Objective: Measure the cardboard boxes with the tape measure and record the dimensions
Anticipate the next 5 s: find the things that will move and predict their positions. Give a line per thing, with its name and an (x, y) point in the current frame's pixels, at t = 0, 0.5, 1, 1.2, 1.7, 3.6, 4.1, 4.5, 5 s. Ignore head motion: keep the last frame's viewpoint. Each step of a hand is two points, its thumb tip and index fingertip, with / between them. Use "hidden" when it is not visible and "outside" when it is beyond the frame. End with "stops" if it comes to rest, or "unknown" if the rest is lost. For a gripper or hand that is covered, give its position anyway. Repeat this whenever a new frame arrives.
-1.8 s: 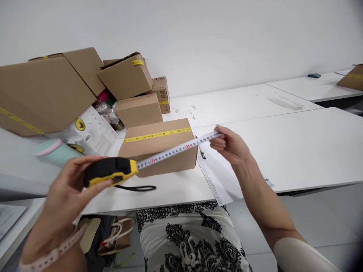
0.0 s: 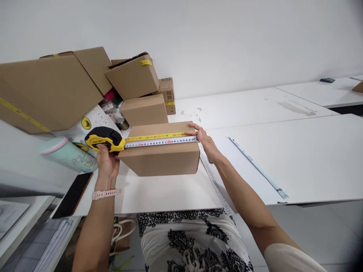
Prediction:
yellow and black tape measure: (104, 140) (105, 137) (103, 139) (102, 139) (102, 139) (110, 142) (107, 145) (111, 155) (96, 145)
cardboard box with yellow tape stripe: (161, 150) (161, 150) (161, 150) (161, 150) (161, 150) (161, 150) (161, 150) (169, 149) (168, 154)
left hand: (98, 141)/(108, 137) (91, 140)/(107, 133) stops
right hand: (198, 131)/(185, 134) (194, 133)/(185, 135) (193, 133)/(185, 137) (194, 133)/(185, 138) (194, 132)/(184, 136) (202, 120)/(203, 137) (211, 136)/(201, 133) (196, 167)/(200, 146) (196, 136)/(199, 137)

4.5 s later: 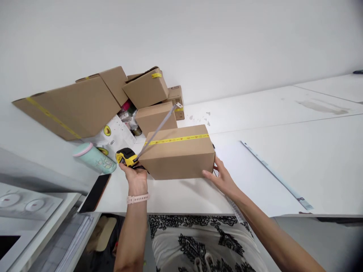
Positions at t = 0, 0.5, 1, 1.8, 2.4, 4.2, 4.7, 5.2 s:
yellow and black tape measure: (126, 158) (115, 148) (108, 160) (115, 152) (110, 183) (181, 245) (184, 244) hidden
cardboard box with yellow tape stripe: (178, 153) (177, 156) (168, 162) (172, 155) (166, 160) (164, 163) stops
left hand: (119, 160)/(129, 154) (102, 154)/(116, 145) (94, 165)/(106, 154) (102, 156)/(117, 148) (121, 179)/(97, 187) (200, 270)/(191, 268) unknown
right hand: (204, 170)/(208, 149) (203, 139)/(207, 141) (194, 155)/(200, 144) (191, 131)/(199, 137) (189, 143)/(190, 138) (184, 139)/(177, 139) (185, 139)/(177, 138) (190, 130)/(186, 120)

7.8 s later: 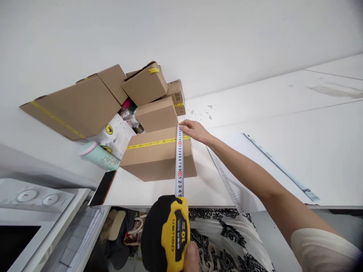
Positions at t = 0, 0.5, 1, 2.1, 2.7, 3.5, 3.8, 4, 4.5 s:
yellow and black tape measure: (166, 236) (174, 237) (132, 228) (142, 151) (179, 124) (147, 127) (149, 128) stops
cardboard box with yellow tape stripe: (159, 153) (159, 153) (159, 153) (165, 140) (164, 139) (169, 139) (170, 140) (173, 140) (166, 141)
right hand: (180, 127)/(178, 128) (179, 128)/(179, 129) (189, 126)/(182, 126) (186, 141)/(179, 145) (198, 135)/(196, 148) (197, 142)/(198, 147) (199, 143)/(197, 144) (200, 142)/(198, 142) (226, 129)/(228, 131)

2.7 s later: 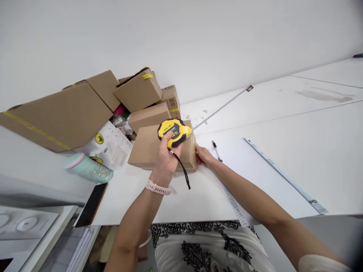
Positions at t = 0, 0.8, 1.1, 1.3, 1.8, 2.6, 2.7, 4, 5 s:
yellow and black tape measure: (174, 133) (140, 136) (143, 137) stops
cardboard box with yellow tape stripe: (159, 148) (164, 147) (165, 148) (169, 148) (161, 149) stops
black and clear pen: (217, 150) (217, 150) (217, 150) (217, 150) (217, 150) (225, 137) (219, 134) (223, 137) (220, 139)
left hand: (173, 130)/(174, 126) (143, 140)/(143, 130) (145, 140)/(144, 132) (150, 143)/(146, 134) (161, 158)/(159, 149) (237, 186)/(227, 167) (235, 184)/(226, 168) (235, 181)/(222, 164) unknown
right hand: (194, 142)/(193, 156) (193, 150)/(195, 154) (196, 150)/(194, 152) (197, 149)/(195, 149) (222, 135)/(225, 137) (233, 136)/(227, 130) (229, 139)/(225, 130) (215, 150)/(219, 151) (214, 151)/(218, 152)

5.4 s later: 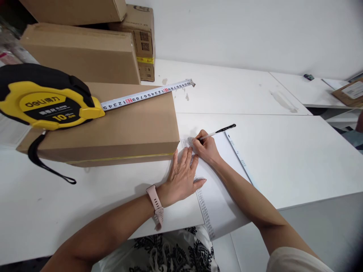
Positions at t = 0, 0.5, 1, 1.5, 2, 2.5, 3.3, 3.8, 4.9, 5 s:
black and clear pen: (216, 132) (215, 132) (215, 132) (216, 132) (216, 132) (216, 132) (217, 131) (217, 131) (206, 157) (206, 157)
left hand: (206, 179)/(196, 157) (206, 179)/(196, 156) (206, 179)/(196, 157) (206, 179)/(196, 157) (206, 179)/(196, 157) (205, 179)/(196, 157) (206, 179)/(196, 157) (206, 179)/(196, 157) (205, 175)/(207, 166) (196, 174)/(202, 167)
right hand: (193, 140)/(197, 142) (193, 140)/(197, 143) (193, 140)/(198, 142) (194, 140)/(198, 141) (194, 140)/(198, 141) (195, 140)/(198, 142) (195, 140)/(199, 141) (195, 140)/(200, 141) (206, 135)/(197, 124) (204, 134)/(197, 125)

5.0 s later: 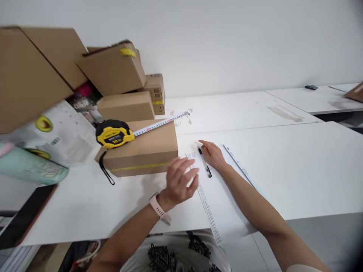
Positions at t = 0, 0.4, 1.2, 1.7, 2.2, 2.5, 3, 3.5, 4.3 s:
yellow and black tape measure: (114, 134) (114, 135) (77, 143) (82, 136) (76, 138) (78, 138) (76, 140) (36, 154) (96, 218)
left hand: (193, 173)/(197, 167) (116, 138)/(88, 125) (74, 144)/(73, 134) (78, 139)/(81, 125) (72, 141)/(75, 130) (73, 142)/(75, 130) (74, 144)/(74, 133) (39, 157)/(27, 141) (105, 208)/(76, 217)
right hand: (205, 147)/(198, 141) (196, 145)/(194, 136) (154, 152)/(154, 150) (155, 148)/(167, 126) (160, 144)/(168, 131) (160, 144)/(167, 131) (159, 144)/(167, 131) (167, 127)/(170, 116) (163, 124)/(158, 114)

